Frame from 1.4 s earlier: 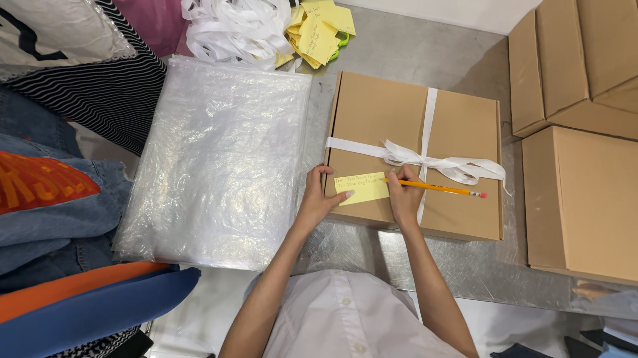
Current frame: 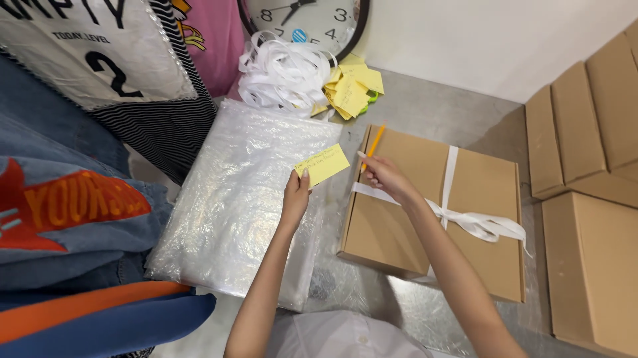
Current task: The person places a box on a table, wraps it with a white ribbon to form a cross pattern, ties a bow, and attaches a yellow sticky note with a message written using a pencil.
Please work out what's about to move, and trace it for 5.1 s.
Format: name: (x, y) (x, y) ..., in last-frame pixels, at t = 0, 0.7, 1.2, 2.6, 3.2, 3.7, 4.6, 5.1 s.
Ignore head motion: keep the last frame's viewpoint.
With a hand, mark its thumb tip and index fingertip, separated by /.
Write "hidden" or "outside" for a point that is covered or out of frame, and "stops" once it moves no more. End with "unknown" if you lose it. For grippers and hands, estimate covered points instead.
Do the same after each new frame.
yellow pencil: (373, 148) (350, 153) (346, 157) stops
yellow sticky note with message: (323, 165) (316, 167) (366, 171) (420, 196) (402, 193) (395, 192) (397, 202) (395, 198)
left hand: (307, 168)/(311, 169) (298, 158)/(301, 164) (356, 162)/(357, 168) (435, 215)/(431, 213) (427, 211)/(423, 208) (425, 202)/(420, 194) (434, 210)/(424, 202) (440, 226)/(445, 203)
right hand: (360, 155)/(363, 166) (340, 170)/(340, 172) (396, 160)/(396, 149) (477, 204)/(474, 194) (463, 203)/(461, 194) (457, 199)/(455, 191) (456, 206)/(460, 196) (443, 227)/(445, 206)

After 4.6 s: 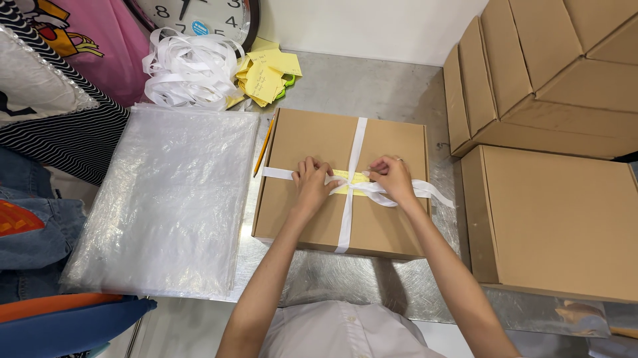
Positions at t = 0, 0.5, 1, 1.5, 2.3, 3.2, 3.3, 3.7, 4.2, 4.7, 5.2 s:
cardboard box with white ribbon: (344, 182) (344, 182) (344, 182) (345, 183) (358, 185) (398, 253) (403, 257) (436, 263) (558, 282) (559, 259) (523, 262)
plain cardboard box: (560, 221) (560, 221) (560, 221) (560, 221) (561, 224) (625, 276) (631, 288) outside outside outside outside
left hand: (340, 183)/(331, 177) (344, 198)/(347, 175) (318, 184)/(314, 160) (281, 165)/(271, 182) (285, 174)/(289, 182) (317, 260)/(310, 246) (322, 261)/(313, 247) (364, 248)/(353, 236) (518, 261)/(471, 249) (551, 231)/(505, 229) (504, 217)/(464, 220)
right hand: (367, 176)/(369, 166) (342, 198)/(345, 178) (379, 197)/(384, 177) (414, 186)/(419, 195) (538, 276)/(553, 314) outside/(603, 309) outside/(610, 327) outside outside outside outside

